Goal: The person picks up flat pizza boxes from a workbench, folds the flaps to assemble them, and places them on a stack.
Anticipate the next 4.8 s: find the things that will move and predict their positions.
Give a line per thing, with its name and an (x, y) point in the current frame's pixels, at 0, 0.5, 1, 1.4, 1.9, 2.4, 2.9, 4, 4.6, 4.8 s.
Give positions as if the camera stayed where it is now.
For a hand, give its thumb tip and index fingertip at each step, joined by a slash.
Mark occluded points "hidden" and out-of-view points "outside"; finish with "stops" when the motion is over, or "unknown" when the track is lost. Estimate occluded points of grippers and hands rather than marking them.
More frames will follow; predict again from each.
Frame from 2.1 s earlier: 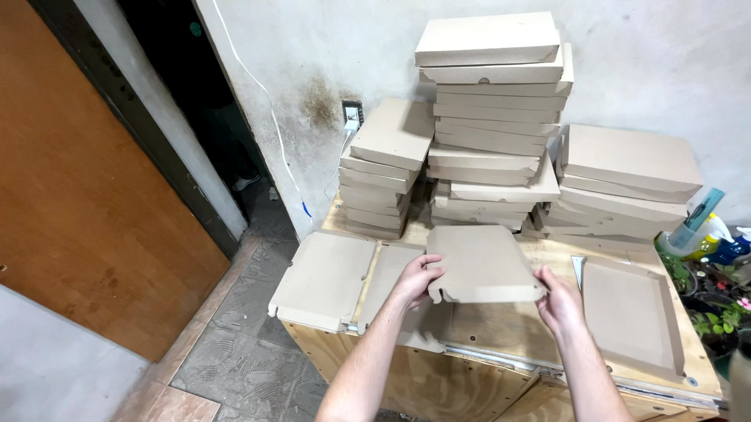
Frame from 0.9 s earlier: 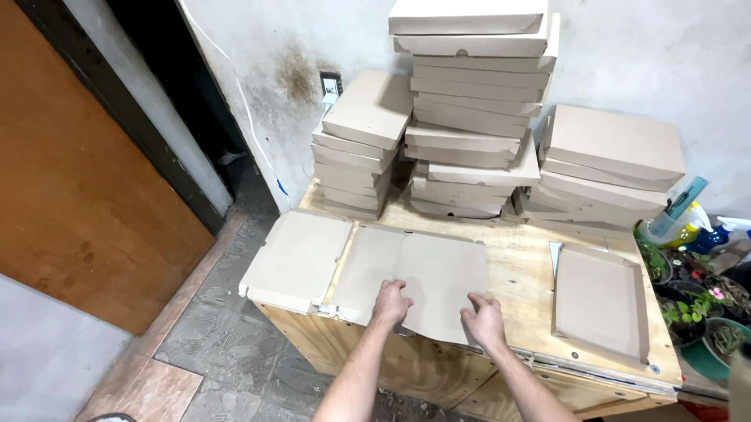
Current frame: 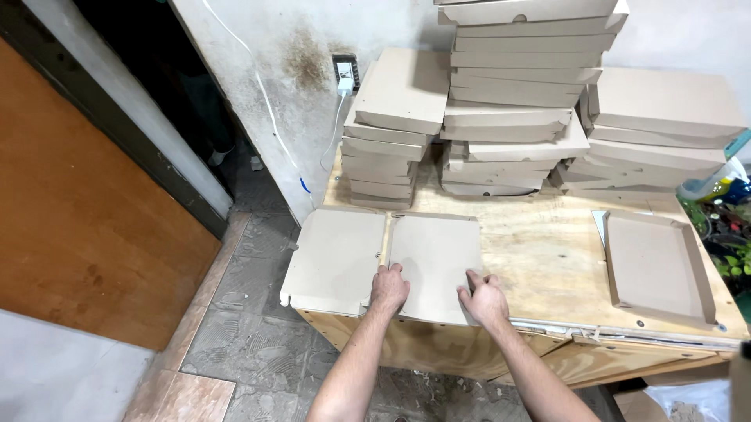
flattened cardboard pizza box half: (434, 270) (425, 270) (424, 269) (426, 268) (424, 265) (417, 270) stops
cardboard pizza box base: (657, 267) (657, 267) (657, 267) (657, 267) (657, 267) (657, 267) (657, 267) (524, 273) (534, 317) (535, 333)
left hand: (405, 282)/(400, 270) (393, 274)/(387, 270) (396, 287)/(396, 282) (412, 285)/(417, 285) (418, 295)/(424, 279) (456, 295)/(453, 288) (537, 319)/(528, 312) (487, 268)/(460, 247) (486, 294)/(479, 282) (499, 305)/(485, 307)
right hand: (459, 290)/(467, 273) (448, 293)/(458, 275) (446, 293)/(456, 274) (447, 292)/(456, 274) (451, 302)/(456, 287) (502, 295)/(499, 288) (608, 306)/(606, 289) (544, 332)/(540, 320) (556, 277)/(549, 257) (537, 279)/(530, 267)

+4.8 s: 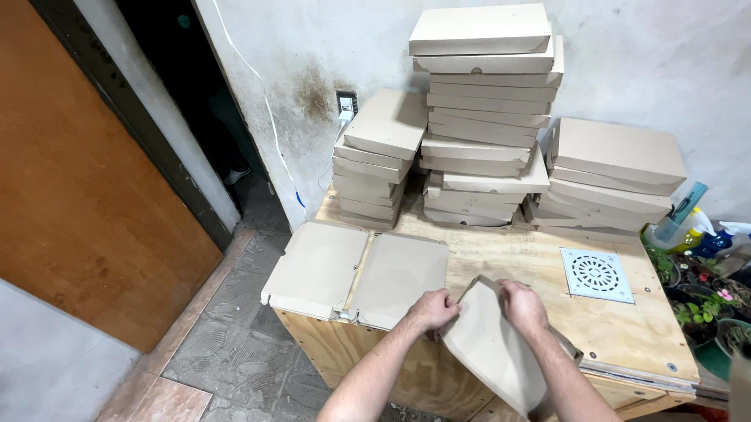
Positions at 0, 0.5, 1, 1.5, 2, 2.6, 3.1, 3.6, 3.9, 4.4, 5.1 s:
cardboard pizza box base: (499, 346) (487, 356) (489, 359) (482, 364) (479, 364) (482, 370) (491, 359) (466, 333) (465, 343) (463, 351) (463, 344)
left hand: (461, 308)/(449, 310) (448, 292)/(450, 293) (458, 296)/(455, 292) (463, 300)/(464, 297) (460, 302)/(462, 298) (467, 309)/(475, 294) (463, 292)/(457, 293) (445, 285)/(453, 269) (453, 287)/(465, 276) (457, 294)/(478, 282) (459, 293)/(467, 281)
right hand: (503, 293)/(497, 282) (475, 304)/(465, 294) (474, 302)/(468, 295) (473, 300)/(469, 294) (465, 291)/(461, 293) (481, 295)/(476, 298) (511, 283)/(512, 278) (528, 294)/(526, 294) (501, 283)/(500, 281) (486, 282)/(482, 283) (496, 277)/(490, 275)

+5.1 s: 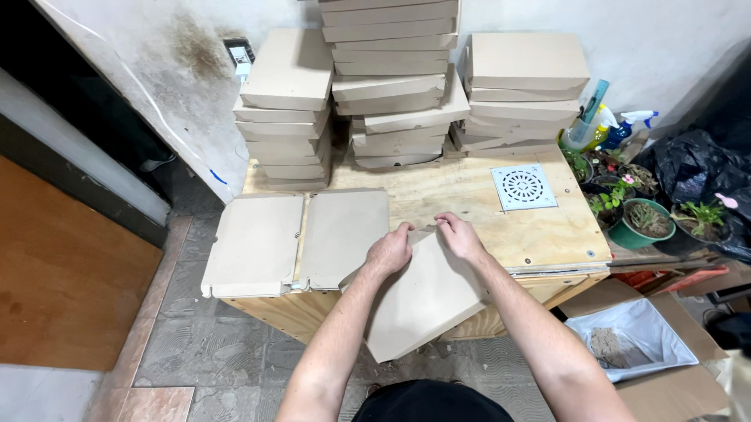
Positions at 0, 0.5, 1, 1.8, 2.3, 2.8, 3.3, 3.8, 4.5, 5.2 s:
cardboard pizza box base: (420, 290) (413, 276) (417, 269) (446, 310) (444, 314) (441, 295) (425, 286) (425, 309) (436, 314) (429, 232)
left hand: (406, 244)/(412, 230) (397, 236)/(388, 228) (355, 234)/(358, 227) (414, 241)/(416, 236) (412, 241)/(417, 238) (412, 235)/(403, 233) (380, 231)/(378, 224) (402, 235)/(399, 233) (422, 243)/(424, 235) (383, 189)/(380, 187)
right hand: (439, 219)/(434, 218) (439, 228)/(442, 224) (451, 230)/(458, 228) (422, 228)/(418, 228) (425, 226)/(423, 227) (431, 223)/(436, 222) (453, 217)/(459, 219) (421, 231)/(420, 231) (427, 221)/(428, 226) (478, 177)/(481, 171)

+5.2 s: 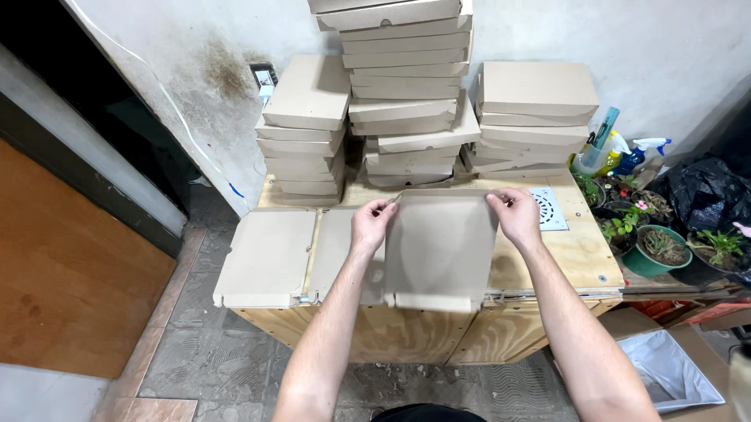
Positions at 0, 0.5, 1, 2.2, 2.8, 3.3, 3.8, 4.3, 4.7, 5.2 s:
cardboard pizza box base: (439, 249) (430, 206) (399, 240) (375, 260) (374, 253) stops
left hand: (395, 206)/(393, 203) (391, 214)/(385, 218) (360, 270)/(361, 249) (334, 281)/(332, 273) (327, 273)/(325, 261) (345, 297)/(332, 270) (339, 303)/(346, 263) (339, 302)/(346, 264) (341, 300)/(348, 263) (369, 270)/(354, 251)
right hand: (489, 196)/(492, 191) (485, 205)/(485, 208) (433, 270)/(433, 246) (395, 285)/(399, 264) (393, 271)/(400, 255) (377, 295)/(391, 264) (381, 301)/(383, 267) (381, 302)/(383, 268) (384, 299)/(384, 268) (390, 259)/(403, 248)

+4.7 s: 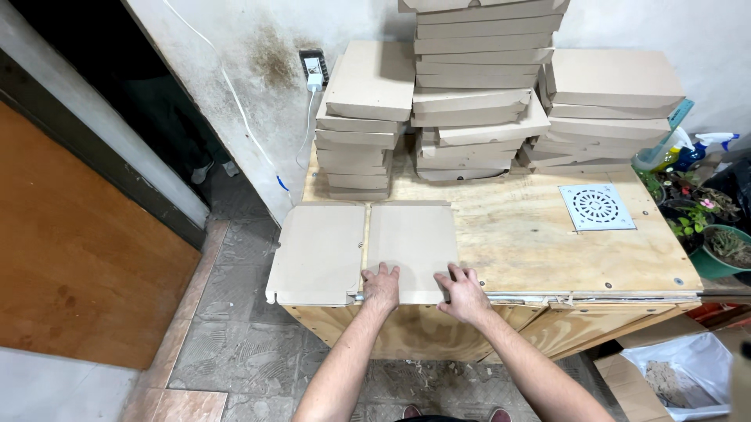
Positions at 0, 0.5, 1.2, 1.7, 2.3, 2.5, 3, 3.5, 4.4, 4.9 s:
cardboard pizza box lid: (615, 79) (615, 79) (615, 79) (615, 79) (615, 79) (613, 71) (630, 104) (533, 237) (509, 256) (527, 257)
left hand: (392, 308)/(396, 270) (428, 280)/(409, 259) (430, 249)/(443, 242) (554, 190)/(547, 187) (572, 97)/(539, 92) (577, 98)/(548, 91) (572, 120)/(560, 126) (498, 215)/(485, 210) (481, 251)/(461, 265) (496, 255)/(483, 269)
right hand: (438, 309)/(436, 276) (448, 269)/(459, 256) (555, 260)/(523, 256) (674, 194)/(641, 190) (692, 93)/(695, 93) (674, 95)/(674, 97) (693, 125)/(706, 134) (593, 206)/(599, 200) (540, 256)/(545, 254) (556, 253)/(564, 257)

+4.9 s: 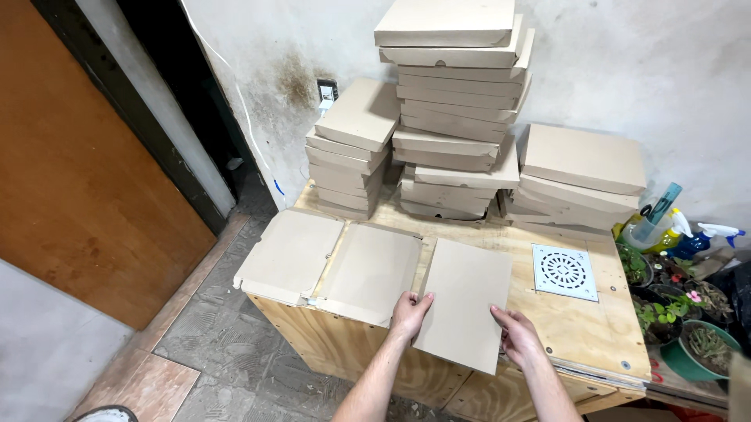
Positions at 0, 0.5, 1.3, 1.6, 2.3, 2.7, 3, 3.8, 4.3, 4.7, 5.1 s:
cardboard pizza box lid: (464, 304) (470, 306) (467, 293) (461, 288) (429, 269) (435, 272) (434, 272) (466, 275) (449, 331) (462, 346) (468, 352)
cardboard pizza box base with dark spot: hidden hidden hidden (515, 294) (531, 295) (573, 289) (581, 287) (589, 286) stops
left hand: (431, 294)/(418, 305) (436, 293)/(427, 302) (442, 288)/(434, 293) (431, 286)/(429, 293) (397, 270)/(399, 280) (405, 270)/(405, 280) (402, 270)/(403, 279) (414, 259)/(421, 267) (421, 288)/(422, 278) (425, 297)/(420, 281) (424, 302)/(414, 304)
right hand: (491, 306)/(499, 312) (498, 311)/(502, 312) (487, 302)/(494, 299) (510, 298)/(510, 299) (495, 333)/(496, 330) (521, 328)/(519, 313) (527, 321)/(531, 315) (530, 279)/(507, 281) (488, 307)/(497, 296) (494, 306)/(491, 292) (479, 298)/(469, 283)

